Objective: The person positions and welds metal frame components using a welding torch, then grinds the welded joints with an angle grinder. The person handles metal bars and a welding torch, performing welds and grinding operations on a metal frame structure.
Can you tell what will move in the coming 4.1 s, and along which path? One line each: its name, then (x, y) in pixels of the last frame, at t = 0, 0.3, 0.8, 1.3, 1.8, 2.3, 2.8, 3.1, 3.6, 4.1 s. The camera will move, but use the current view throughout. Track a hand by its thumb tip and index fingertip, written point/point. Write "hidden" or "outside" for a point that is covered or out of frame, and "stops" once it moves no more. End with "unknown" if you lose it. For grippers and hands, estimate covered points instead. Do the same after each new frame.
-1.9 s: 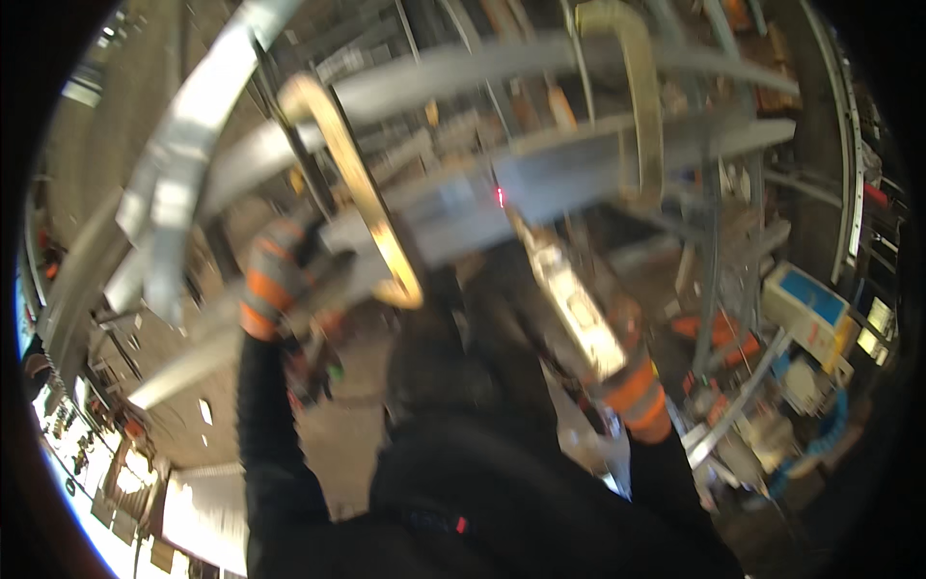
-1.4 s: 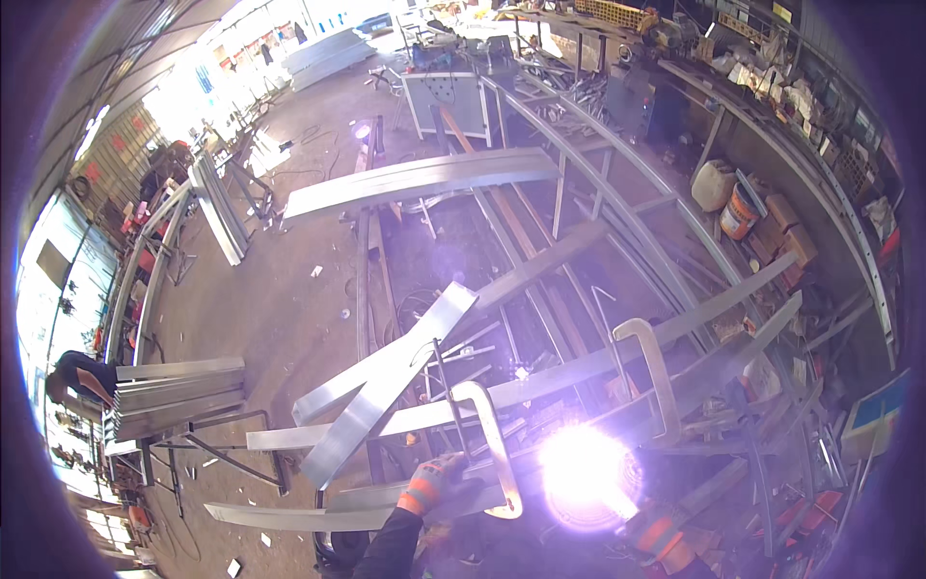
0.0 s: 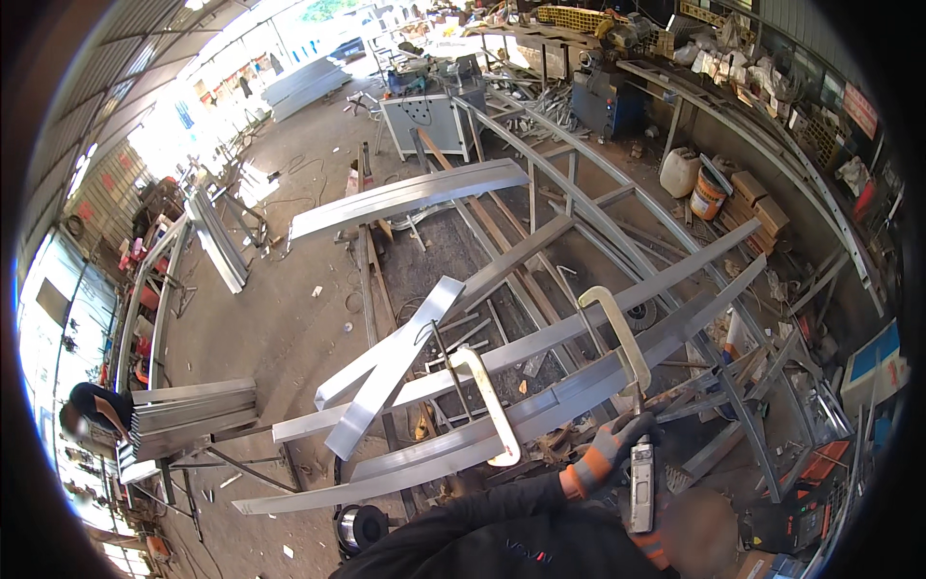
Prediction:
handheld welding torch: (641, 482) (666, 488) (739, 458) (786, 446) (769, 418) (771, 420) (777, 430) stops
brass-colored C-clamp: (492, 402) (492, 402) (492, 402) (492, 402) (492, 402) (492, 402) (492, 402) (480, 399) (485, 400) (501, 457)
brass-colored C-clamp: (624, 333) (624, 333) (624, 333) (624, 333) (624, 333) (624, 333) (624, 333) (621, 342) (642, 347) (661, 383)
curved welded metal bar: (554, 395) (554, 395) (554, 395) (554, 395) (554, 395) (554, 395) (563, 390) (557, 395) (569, 405) (574, 414)
short straight metal tube: (563, 413) (563, 413) (563, 413) hidden hidden hidden hidden hidden hidden (584, 410)
left hand: (642, 429)/(652, 428) (661, 443)/(670, 427) (670, 531)/(690, 503) (743, 498)/(743, 485) (613, 503)/(596, 500) (567, 466)/(550, 456) (529, 432)/(515, 406) (522, 425)/(509, 417) (532, 425)/(527, 415) (536, 431)/(525, 416)
right hand: (622, 488)/(638, 454) (647, 499)/(669, 467) (715, 475)/(735, 459) (771, 462)/(778, 463) (761, 434)/(767, 433) (761, 436)/(769, 430) (763, 444)/(775, 441) (730, 438)/(744, 433) (698, 394)/(721, 362) (655, 320)/(672, 285)

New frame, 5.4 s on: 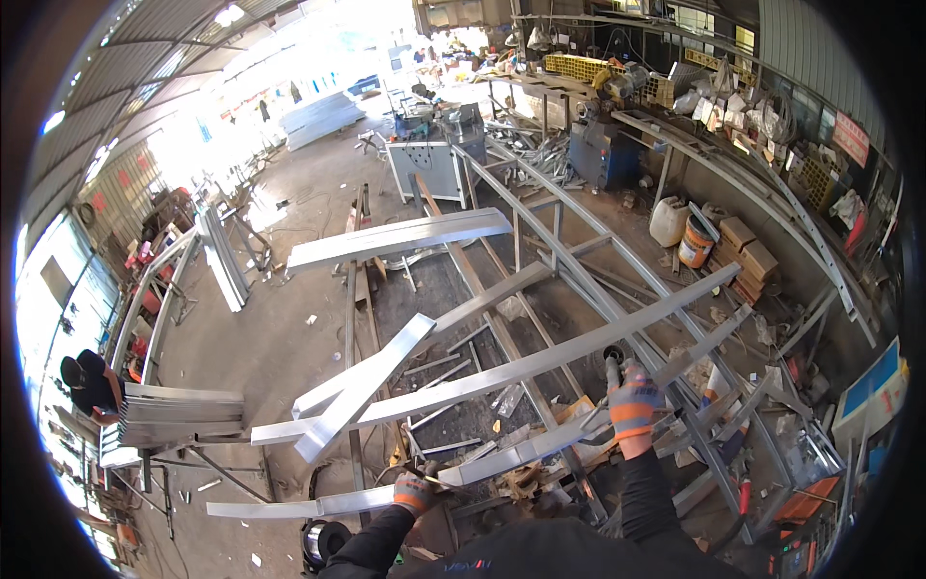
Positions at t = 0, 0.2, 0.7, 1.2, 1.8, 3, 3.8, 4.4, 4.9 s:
brass-colored C-clamp: (615, 413) (612, 422) (614, 397) (623, 413) (631, 397) (621, 414) (620, 401) (617, 406) (636, 414)
left hand: (450, 496)/(437, 469) (447, 496)/(432, 471) (432, 494)/(423, 479) (440, 491)/(428, 477) (452, 491)/(439, 468) (436, 485)/(435, 473) stops
right hand: (612, 369)/(623, 370) (608, 377)/(616, 371) (609, 389)/(619, 386) (633, 395)/(644, 382) (642, 345)/(629, 363) (616, 400)/(633, 370) (604, 404)/(606, 389) (598, 400)/(609, 390) (613, 405)/(609, 391)

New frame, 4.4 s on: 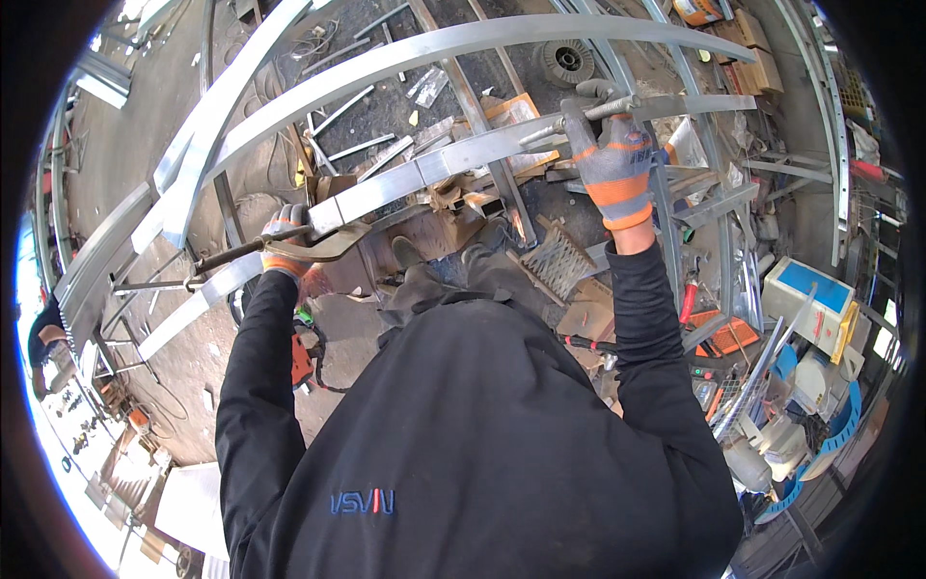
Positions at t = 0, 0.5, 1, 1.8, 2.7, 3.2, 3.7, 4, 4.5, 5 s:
brass-colored C-clamp: (307, 250) (307, 252) (309, 253) (298, 263) (302, 262) (206, 286) (189, 320) (203, 306) (224, 285) (244, 268)
brass-colored C-clamp: (586, 130) (614, 153) (597, 131) (583, 202) (550, 166) hidden hidden hidden hidden hidden
curved welded metal bar: (420, 174) (418, 173) (418, 173) (472, 150) (467, 155) (387, 183) (437, 165) (393, 184) (402, 178) (415, 177)
short straight metal tube: (434, 168) (434, 167) (432, 167) (452, 158) (452, 160) (387, 185) hidden hidden hidden hidden
left hand: (315, 231)/(303, 217) (317, 232)/(303, 213) (314, 230)/(304, 214) (303, 231)/(295, 213) (311, 236)/(300, 215) (329, 212)/(318, 187) (335, 219)/(327, 202) (337, 215)/(329, 196) (337, 216)/(330, 196) (333, 227)/(320, 205)
right hand: (563, 114)/(584, 104) (585, 130)/(585, 104) (579, 116)/(587, 101) (607, 222)/(612, 221) (550, 234)/(562, 231) (189, 293)/(167, 251) (175, 324)/(149, 271) (195, 313)/(186, 282) (211, 340)/(204, 324) (236, 297)/(237, 238)

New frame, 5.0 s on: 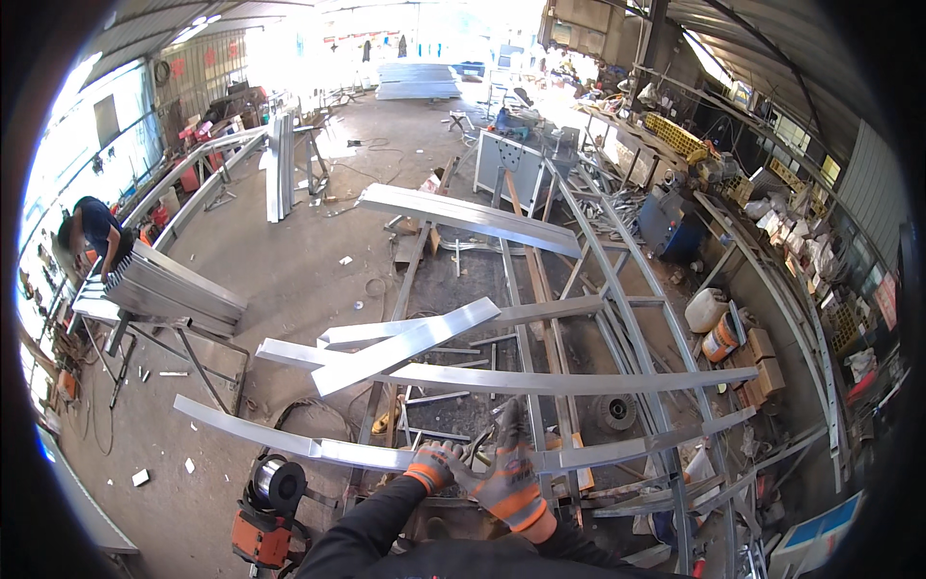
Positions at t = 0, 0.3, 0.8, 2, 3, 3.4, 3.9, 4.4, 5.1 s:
brass-colored C-clamp: (480, 449) (482, 455) (475, 453) (477, 468) (472, 466) (490, 467) (476, 472) (479, 459) (543, 521)
curved welded metal bar: (532, 462) (530, 462) (509, 463) (503, 461) (481, 463) (479, 460) (481, 457) (483, 461) (541, 460)
right hand: (457, 461)/(487, 431) (463, 480)/(476, 454) (506, 407)/(484, 403) (479, 460)/(482, 427) (467, 453)/(473, 439) (476, 453)/(478, 439) (471, 436)/(472, 426) (476, 441)/(473, 429) (523, 497)/(528, 487)

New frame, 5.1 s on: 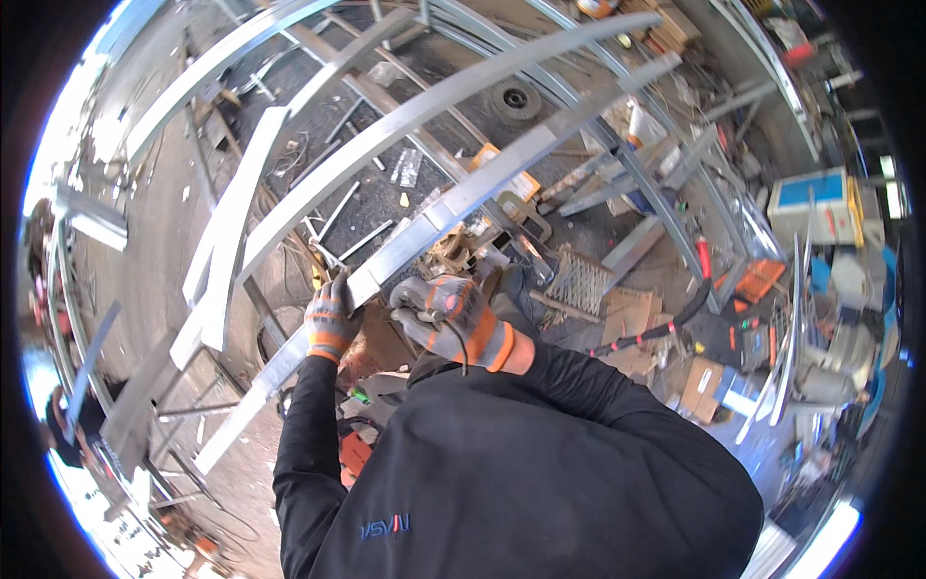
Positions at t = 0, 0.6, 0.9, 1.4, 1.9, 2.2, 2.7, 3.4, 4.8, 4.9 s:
brass-colored C-clamp: (451, 333) (584, 269) (553, 224) hidden hidden hidden hidden hidden hidden hidden
curved welded metal bar: (431, 224) (479, 182) (507, 163) (460, 202) (427, 230) (422, 233) (551, 137) stops
short straight metal tube: (420, 234) (454, 202) (452, 200) (430, 229) (435, 224) (422, 223) (430, 172) (629, 163) (663, 149) (659, 144)
left hand: (360, 309)/(343, 273) (361, 309)/(336, 282) (352, 314)/(330, 287) (341, 344)/(319, 317) (366, 306)/(335, 280) (360, 298)/(325, 279) (386, 240)/(387, 223) (580, 176)/(581, 175) (645, 174)/(638, 167) (648, 177)/(642, 168)
right hand: (406, 319)/(400, 305) (597, 270)/(598, 265) (567, 247)/(567, 234) (571, 225)/(573, 205) (520, 169)/(504, 160) (503, 183)/(498, 173) (438, 228)/(440, 203) (596, 224)/(614, 202) (645, 315)/(652, 302) (644, 315)/(648, 302)

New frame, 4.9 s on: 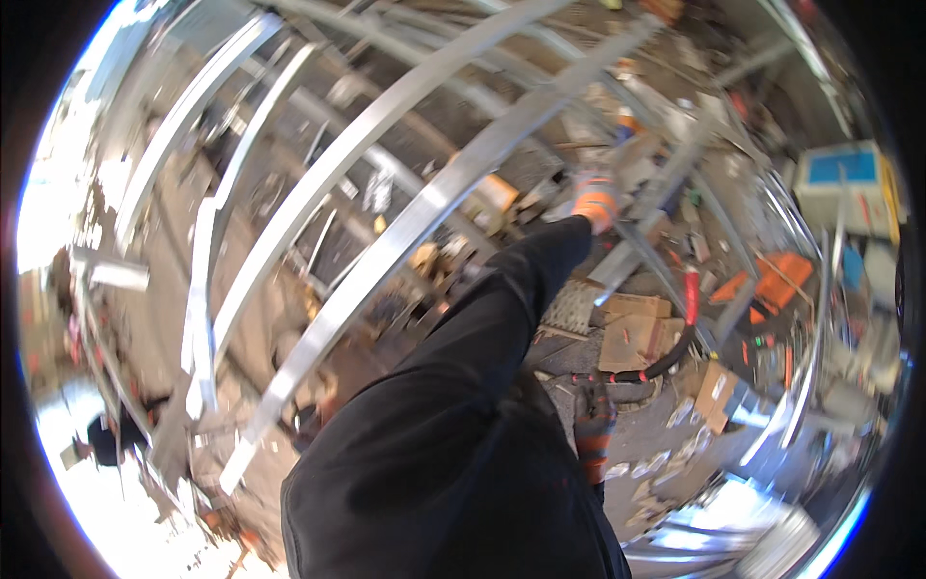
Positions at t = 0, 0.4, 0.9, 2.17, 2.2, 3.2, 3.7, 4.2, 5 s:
curved welded metal bar: (398, 239) (398, 239) (380, 268) (409, 289) (411, 292) (407, 289) (427, 307) (390, 287) (414, 257)
short straight metal tube: (619, 159) (576, 209) hidden hidden hidden hidden hidden hidden hidden
left hand: (612, 200)/(604, 189) (394, 336)/(364, 302) (314, 367)/(288, 350) (316, 381)/(298, 361) (318, 384)/(300, 364) (320, 392)/(310, 369) (337, 395)/(320, 376) (291, 378)/(273, 359) (321, 363)/(332, 331)
right hand: (580, 392)/(589, 375) (509, 314)/(508, 282) (415, 244)/(387, 218) (452, 255)/(417, 234) (453, 255)/(419, 236) (447, 250)/(423, 233) (470, 269)/(434, 249) (429, 247)/(381, 229) (456, 319)/(449, 284)

